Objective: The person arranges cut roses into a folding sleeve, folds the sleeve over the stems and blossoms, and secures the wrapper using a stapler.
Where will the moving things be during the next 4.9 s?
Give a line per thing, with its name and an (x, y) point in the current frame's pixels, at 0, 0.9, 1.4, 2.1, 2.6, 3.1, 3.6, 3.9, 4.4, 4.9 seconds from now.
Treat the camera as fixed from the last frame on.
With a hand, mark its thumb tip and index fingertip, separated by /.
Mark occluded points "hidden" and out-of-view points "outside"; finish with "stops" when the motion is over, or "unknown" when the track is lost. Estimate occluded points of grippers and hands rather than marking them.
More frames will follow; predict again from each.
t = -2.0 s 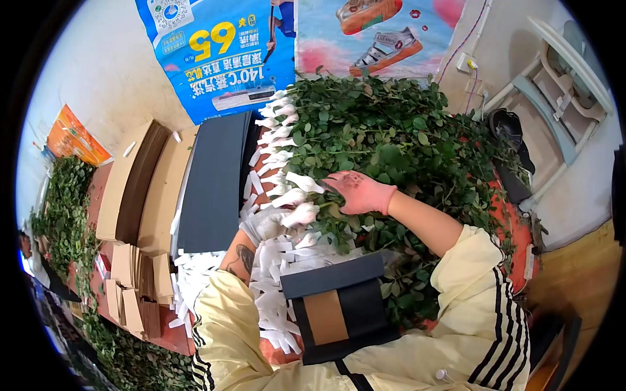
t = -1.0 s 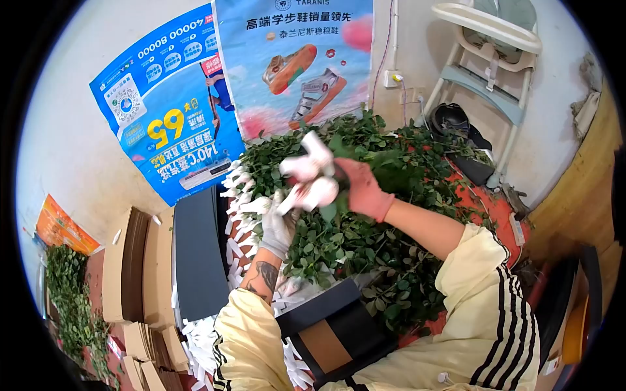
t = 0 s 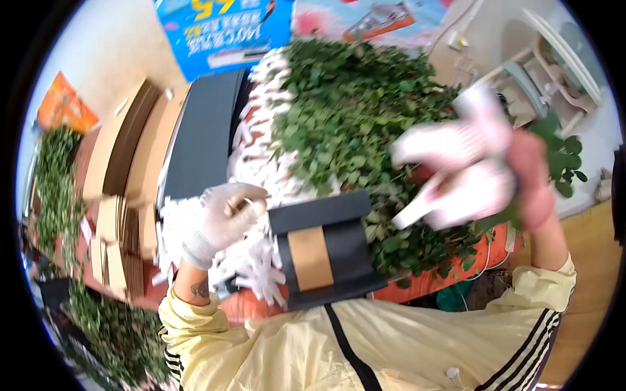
bunch of pink roses: (469, 166) (334, 261) (334, 263) (327, 253) (348, 257) (356, 253) (335, 261) (330, 258) stops
left hand: (259, 205)/(261, 197) (302, 267)/(299, 252) (307, 264)/(304, 256) (303, 267)/(301, 255) (319, 278)/(322, 260) (320, 277)/(322, 260) (311, 274)/(312, 263) (316, 275)/(316, 264) (298, 289)/(293, 279) (293, 266)/(290, 269)
right hand: (481, 174)/(474, 145) (344, 254)/(335, 232) (348, 242)/(335, 234) (332, 269)/(320, 259) (366, 257)/(362, 241) (422, 220)/(424, 206) (342, 246)/(333, 239) (331, 257)/(316, 248) (336, 289)/(331, 276) (339, 283)/(328, 260)

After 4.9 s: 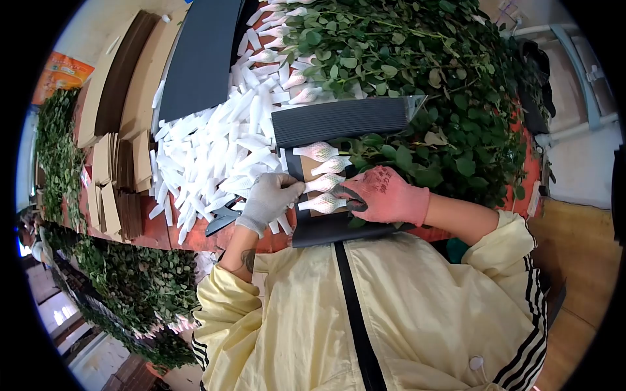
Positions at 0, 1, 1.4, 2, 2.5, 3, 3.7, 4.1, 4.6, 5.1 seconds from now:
white mesh bud cover: (324, 203) (323, 214) (327, 210) (275, 197) hidden hidden hidden hidden hidden hidden
white mesh bud cover: (324, 183) (324, 187) (324, 187) (324, 187) (324, 187) (324, 187) (317, 193) (318, 198) (308, 198) hidden
left hand: (300, 186)/(295, 191) (315, 200)/(299, 197) (309, 208)/(295, 211) (258, 205)/(258, 202) (310, 171)/(305, 174) (304, 177)/(298, 178) (341, 247)/(332, 221) (325, 229)/(320, 208) (283, 211)/(280, 203) (349, 234)/(331, 201)
right hand: (355, 212)/(343, 182) (354, 217)/(339, 197) (349, 220)/(333, 194) (350, 213)/(336, 196) (349, 209)/(343, 204) (354, 201)/(348, 178) (344, 200)/(335, 180) (350, 202)/(331, 188) (345, 200)/(336, 186) (358, 193)/(348, 169)

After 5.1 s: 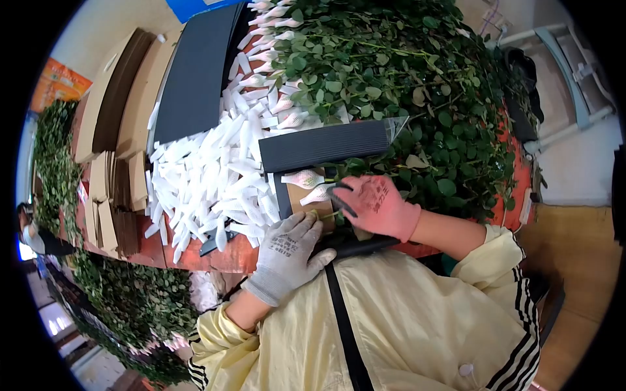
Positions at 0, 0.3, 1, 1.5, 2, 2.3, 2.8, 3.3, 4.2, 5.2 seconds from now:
bunch of pink roses: (335, 200) (333, 204) (334, 210) (336, 210) (327, 203) (324, 211) (320, 212) (315, 216) (320, 210) (324, 212)
white mesh bud cover: (304, 179) (304, 179) (308, 211) (311, 209) (301, 206) (301, 206) (300, 204) hidden hidden hidden
white mesh bud cover: (318, 194) (318, 194) (318, 194) (318, 194) (318, 194) (318, 194) (318, 194) (318, 194) (298, 189) (297, 189)
left hand: (333, 254)/(316, 222) (331, 253)/(318, 226) (330, 255)/(318, 234) (332, 254)/(319, 238) (330, 254)/(319, 236) (297, 221)/(291, 201) (285, 212)/(282, 206) (226, 208)/(220, 194) (312, 222)/(307, 210) (280, 193)/(279, 186)
right hand: (343, 214)/(333, 192) (346, 203)/(332, 184) (339, 214)/(334, 192) (341, 213)/(337, 195) (335, 209)/(321, 188) (338, 211)/(322, 196) (333, 205)/(323, 193) (328, 206)/(319, 196) (325, 192)/(321, 184) (326, 191)/(318, 179)

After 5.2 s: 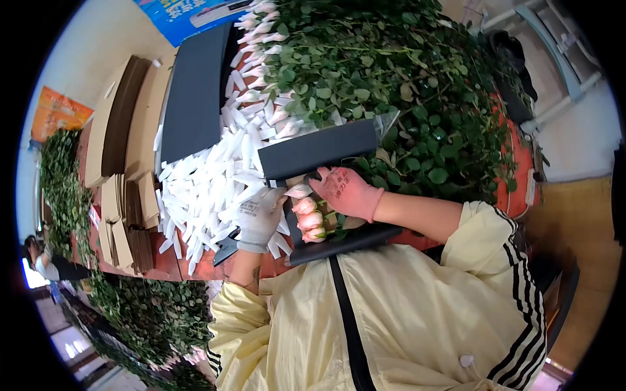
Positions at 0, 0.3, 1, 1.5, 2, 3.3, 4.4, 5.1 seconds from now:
bunch of pink roses: (328, 213) (323, 214) (326, 220) (352, 207) stops
single pink rose: hidden hidden (324, 122) (327, 118) outside (401, 140) (405, 162) (405, 160)
white mesh bud cover: (297, 192) (256, 197) hidden hidden hidden hidden hidden hidden
white mesh bud cover: hidden hidden hidden hidden hidden (261, 167) (207, 129) (207, 129)
left hand: (283, 198)/(281, 191) (250, 201)/(247, 195) (304, 211)/(300, 189) (309, 210)/(306, 190) (309, 211)/(303, 188) (262, 193)/(237, 143) (389, 204)/(393, 189) (276, 225)/(270, 216)
right hand: (325, 191)/(317, 181) (325, 191)/(319, 182) (323, 194)/(316, 184) (333, 111)/(326, 106) unknown

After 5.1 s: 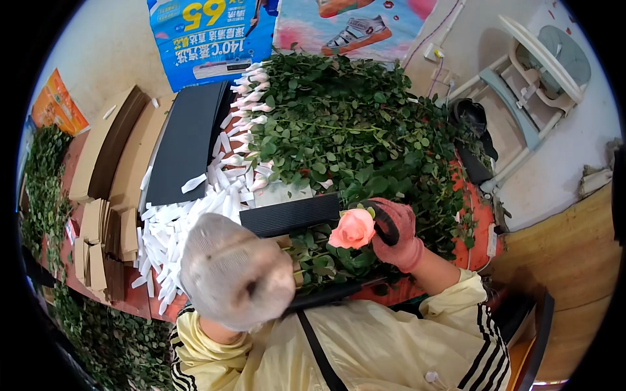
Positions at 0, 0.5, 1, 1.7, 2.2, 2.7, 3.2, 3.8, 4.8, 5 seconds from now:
bunch of pink roses: (323, 269) (323, 269) (323, 269) (296, 271) (294, 271) (295, 272) (294, 271) (295, 263) (296, 264) (300, 265)
single pink rose: (360, 227) (491, 170) (284, 241) (292, 242) stops
left hand: (270, 257)/(268, 250) (289, 279)/(278, 252) (308, 283)/(287, 256) (259, 277)/(258, 268) (261, 259)/(258, 250) (259, 264)/(260, 255) (282, 277)/(283, 269) (261, 264)/(258, 248) (271, 292)/(268, 291) (260, 287)/(261, 286)
right hand: (370, 228)/(364, 207) (482, 175)/(495, 152) (298, 250)/(281, 238) (306, 267)/(295, 255) (299, 266)/(290, 250) (299, 270)/(293, 259) (303, 289)/(304, 277) (305, 291)/(303, 278) (305, 292)/(303, 279) (310, 292)/(307, 280)

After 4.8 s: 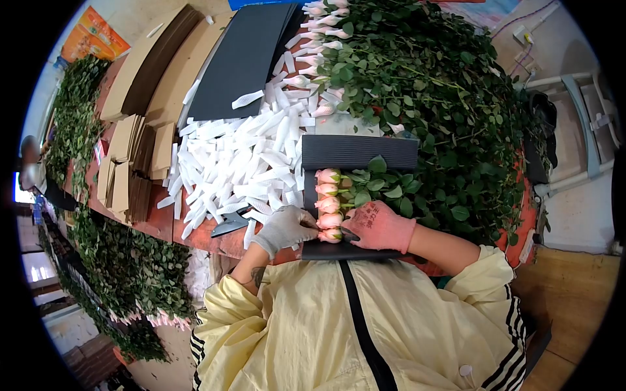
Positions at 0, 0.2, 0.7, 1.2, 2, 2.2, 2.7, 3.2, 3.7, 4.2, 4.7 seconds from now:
black corrugated wrapping sleeve: (358, 195) (358, 195) (357, 223) (353, 246) (355, 206) (356, 200) stops
black stapler: (230, 223) (230, 223) (230, 223) (230, 223) (230, 223) (230, 223) (230, 223) (230, 223) (230, 223) (240, 215) (223, 226)
left hand: (315, 235)/(311, 233) (305, 227)/(306, 225) (305, 279)/(309, 281) (314, 285)/(319, 276) (326, 265)/(322, 255) (302, 203)/(289, 177) (314, 175)/(310, 169) (317, 173)/(309, 171) (314, 174)/(308, 178) (233, 229)/(237, 210) (230, 228)/(211, 210)
right hand: (353, 242)/(354, 227) (361, 246)/(361, 231) (404, 271)/(406, 235) (373, 287)/(363, 252) (382, 191)/(386, 171) (378, 193)/(384, 173) (377, 185)/(384, 170) (350, 246)/(345, 212) (350, 233)/(350, 194) (347, 237)/(345, 190) (349, 237)/(342, 188)

